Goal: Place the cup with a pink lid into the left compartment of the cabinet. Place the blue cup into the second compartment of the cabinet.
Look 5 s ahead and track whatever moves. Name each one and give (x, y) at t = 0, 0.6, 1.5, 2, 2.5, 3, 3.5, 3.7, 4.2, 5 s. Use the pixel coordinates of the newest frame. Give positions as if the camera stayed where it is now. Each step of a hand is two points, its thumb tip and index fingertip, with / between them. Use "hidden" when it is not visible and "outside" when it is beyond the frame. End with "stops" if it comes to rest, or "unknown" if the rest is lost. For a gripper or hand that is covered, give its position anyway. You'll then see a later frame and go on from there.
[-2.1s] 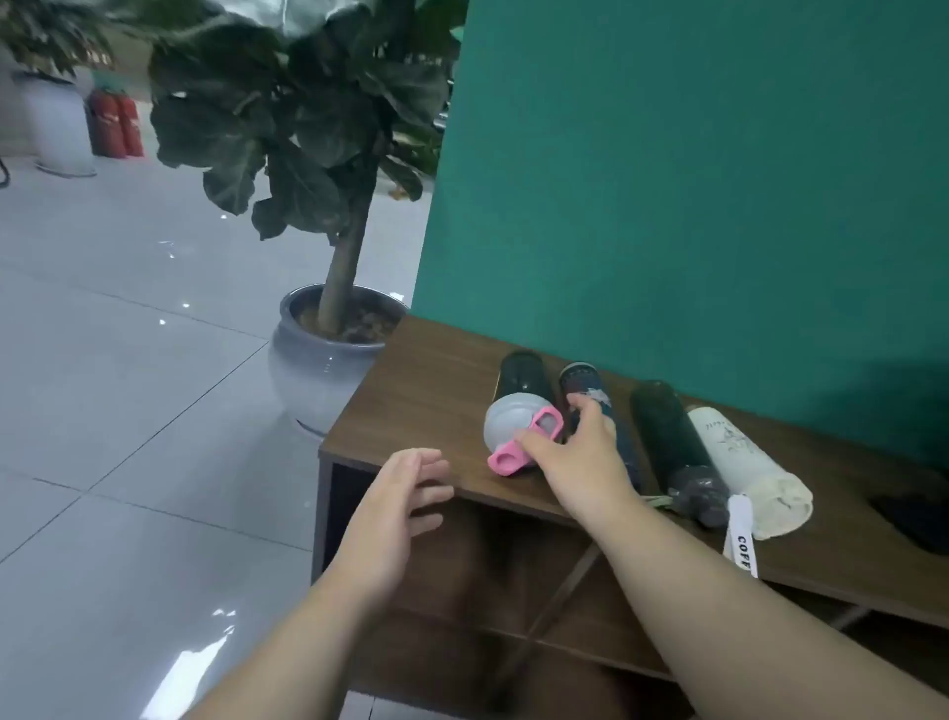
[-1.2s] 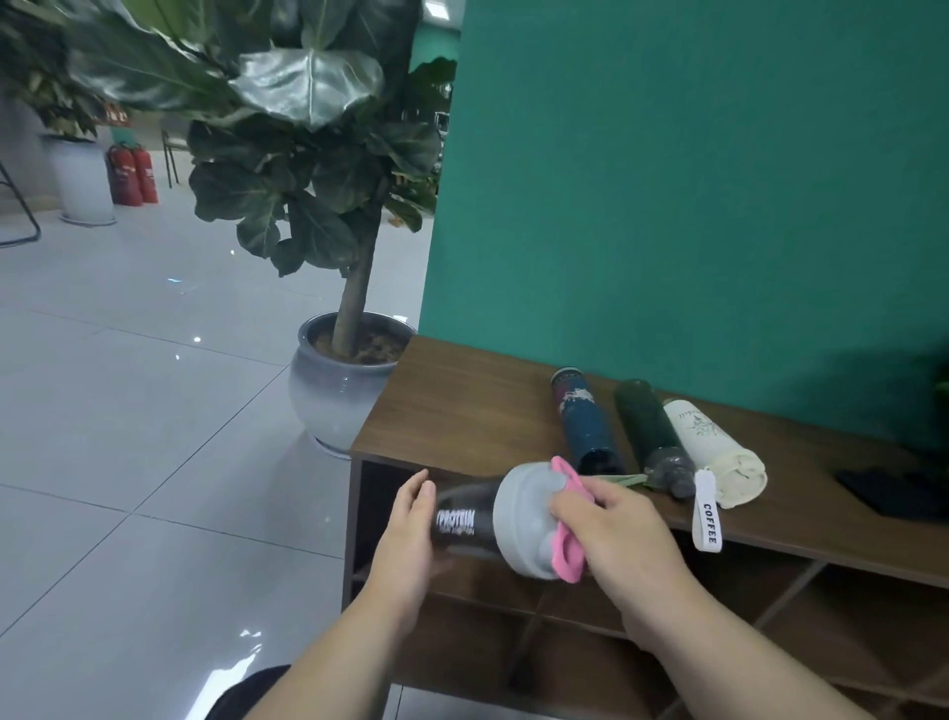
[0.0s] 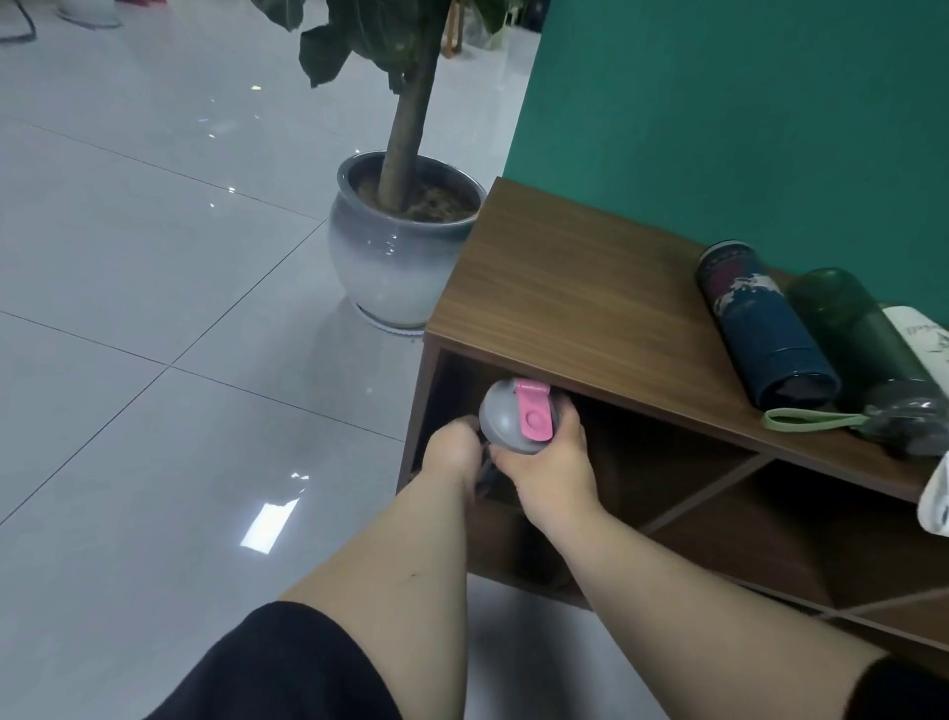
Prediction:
black shaker cup with gray and pink lid: (513, 423) (495, 401) (488, 414) stops
blue patterned thermos cup: (765, 327) (765, 327) (765, 327) (765, 327) (765, 312) (862, 525) (648, 529) (626, 499) (613, 465) (602, 452)
left hand: (482, 432)/(491, 439) (465, 406)/(486, 414) (507, 440)/(516, 462) (634, 453)/(657, 466) (623, 421)/(658, 448) (605, 434)/(635, 458) (577, 491)/(599, 522) (571, 494)/(592, 509) (547, 436)/(582, 455) (550, 432)/(577, 448)
right hand: (484, 451)/(548, 392) (463, 424)/(510, 390) (565, 506)/(571, 457) (799, 411)/(875, 358) (750, 365)/(799, 333) (919, 591)/outside (628, 556)/(700, 513) (605, 506)/(660, 469) (598, 452)/(639, 428) (592, 431)/(625, 413)

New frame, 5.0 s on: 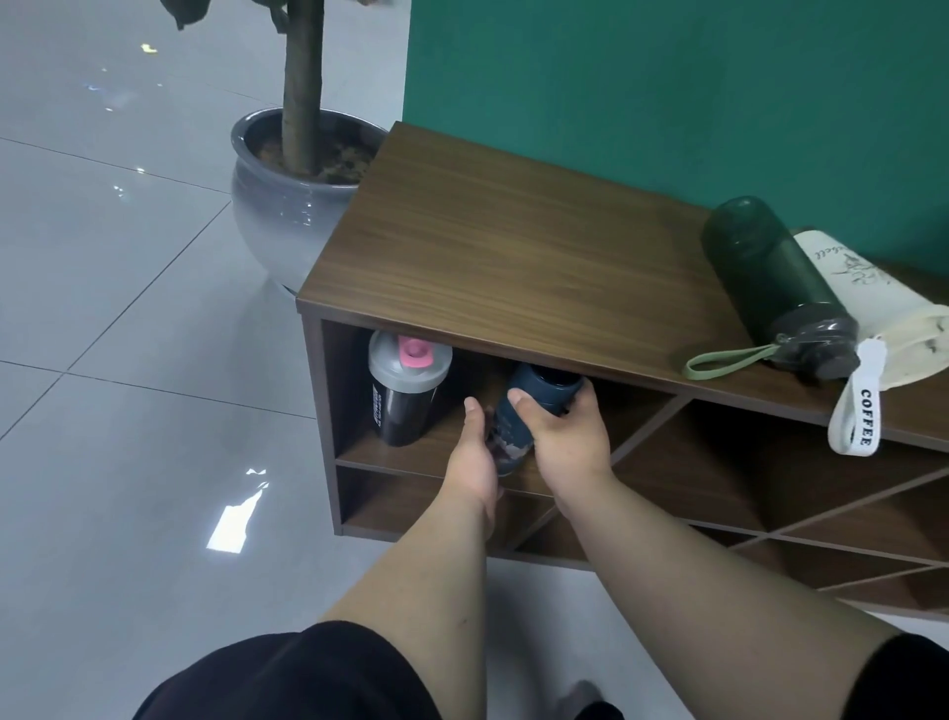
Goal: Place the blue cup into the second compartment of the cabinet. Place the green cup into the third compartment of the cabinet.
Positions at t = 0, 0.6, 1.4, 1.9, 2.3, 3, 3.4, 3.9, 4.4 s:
translucent green bottle with strap: (777, 285) (777, 285) (767, 265) outside (885, 602) (749, 526) (710, 470) (678, 453) (674, 441)
left hand: (470, 399)/(504, 412) (594, 448)/(602, 465) (700, 472)/(719, 505) (685, 438)/(727, 479) (776, 522)/(738, 529) (675, 502)/(646, 514) (681, 473)/(651, 469) (655, 438)/(638, 442) (656, 430)/(642, 442)
right hand: (512, 392)/(547, 370) (724, 491)/(726, 450) (759, 329)/(817, 290) outside outside (741, 547)/(779, 507) (691, 499)/(719, 450) (667, 466)/(690, 427) (658, 455)/(677, 421)

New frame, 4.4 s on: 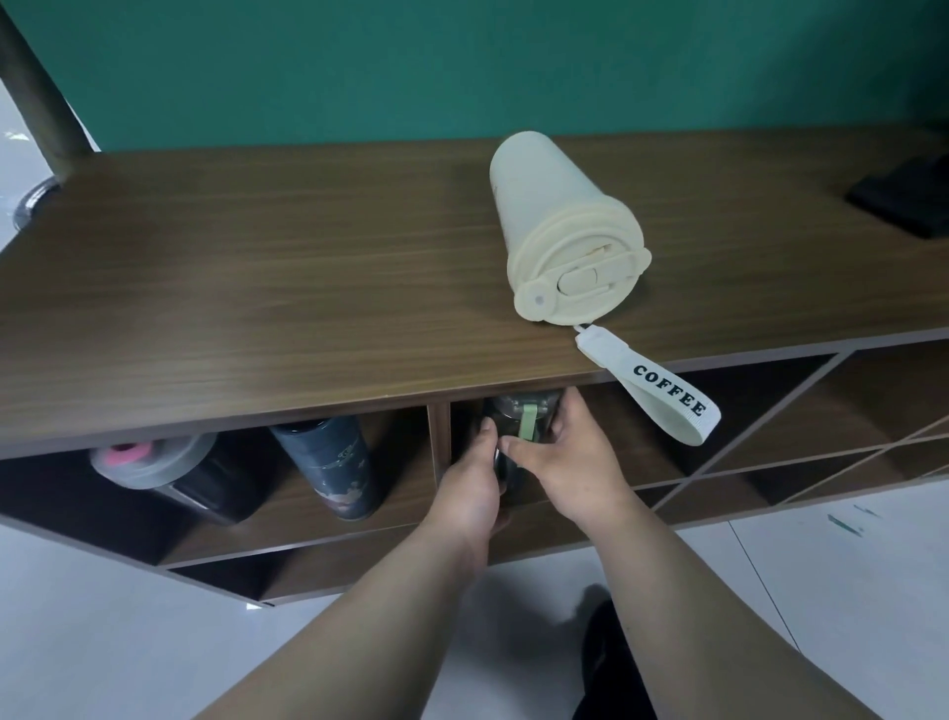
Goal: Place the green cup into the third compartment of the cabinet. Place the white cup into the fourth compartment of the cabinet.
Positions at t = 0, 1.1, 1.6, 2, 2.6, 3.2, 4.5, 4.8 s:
white coffee cup with strap: (565, 229) (565, 229) (482, 207) (557, 292) (690, 611) (643, 577) (669, 433) (656, 417)
left hand: (492, 421)/(499, 431) (411, 449)/(462, 446) (368, 414)/(428, 401) (373, 433)/(454, 428) (524, 577)/(582, 554) (540, 534)/(597, 588) (650, 436)/(670, 412) (633, 409)/(649, 388)
right hand: (502, 449)/(519, 401) (481, 382)/(536, 288) (405, 262)/(533, 185) (519, 351)/(661, 205) outside outside/(734, 488) (626, 456)/(693, 382) (627, 436)/(670, 374)

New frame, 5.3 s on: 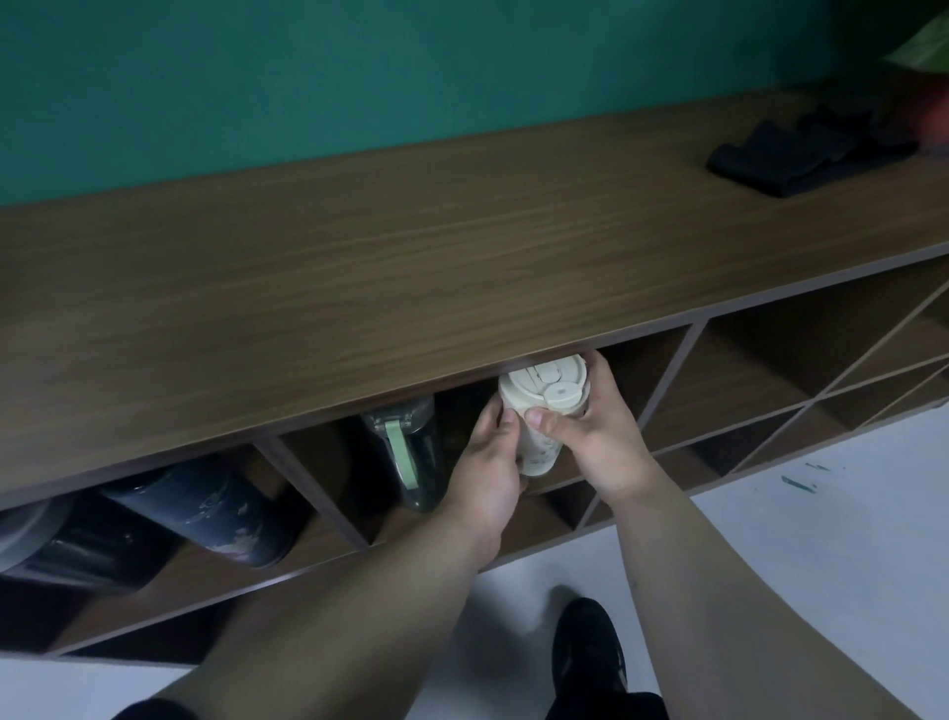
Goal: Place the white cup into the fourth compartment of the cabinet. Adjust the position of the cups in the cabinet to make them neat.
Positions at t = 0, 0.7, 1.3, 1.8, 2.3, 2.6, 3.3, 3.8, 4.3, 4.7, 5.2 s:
left hand: (511, 405)/(516, 382) (518, 406)/(518, 379) (514, 417)/(495, 387) (515, 395)/(522, 363) (407, 519)/(393, 475) (361, 462)/(362, 402) (339, 431)/(373, 397) (306, 486)/(337, 442) outside/(28, 480) (51, 514)/(126, 469) (51, 512)/(140, 462)
right hand: (526, 420)/(554, 353) (532, 413)/(562, 350) (592, 448)/(600, 368) (568, 447)/(562, 363) (466, 502)/(472, 453) (425, 455)/(409, 382) (409, 470)/(383, 402) (418, 491)/(424, 400) (125, 609)/(200, 451) (123, 591)/(152, 455) (142, 578)/(155, 462)

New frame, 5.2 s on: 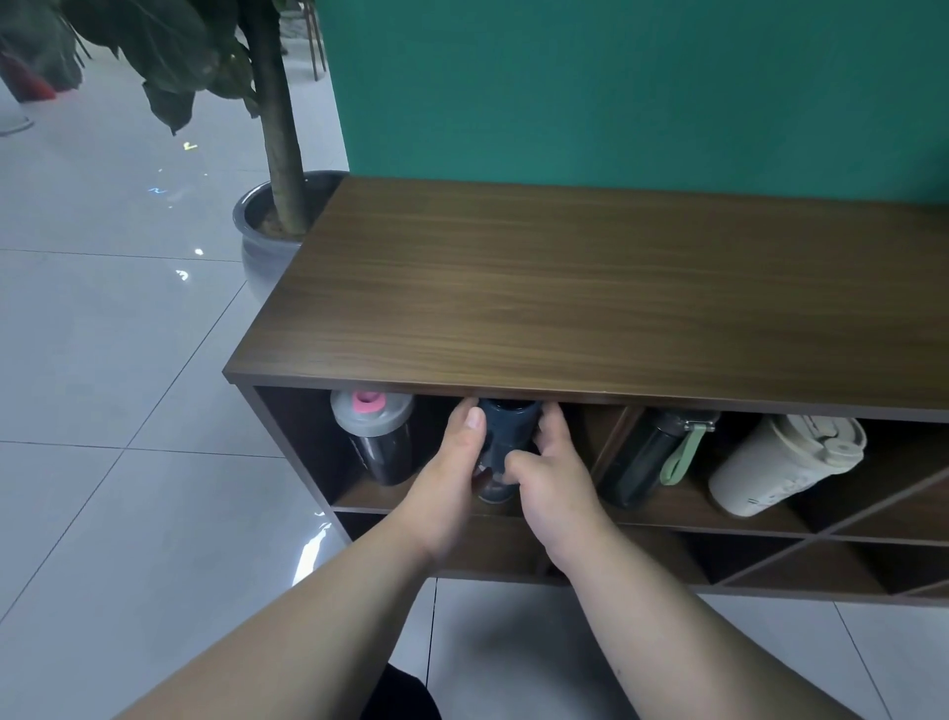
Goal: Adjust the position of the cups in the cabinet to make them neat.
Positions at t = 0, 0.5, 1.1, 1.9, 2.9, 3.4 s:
left hand: (486, 409)/(505, 393) (455, 443)/(450, 433) (317, 389)/(374, 390) (330, 415)/(319, 396) (325, 433)/(363, 435) (324, 439)/(360, 455)
right hand: (509, 476)/(509, 396) (490, 528)/(485, 465) (368, 455)/(367, 417) (340, 475)/(377, 388) (350, 471)/(374, 394) (345, 467)/(413, 378)

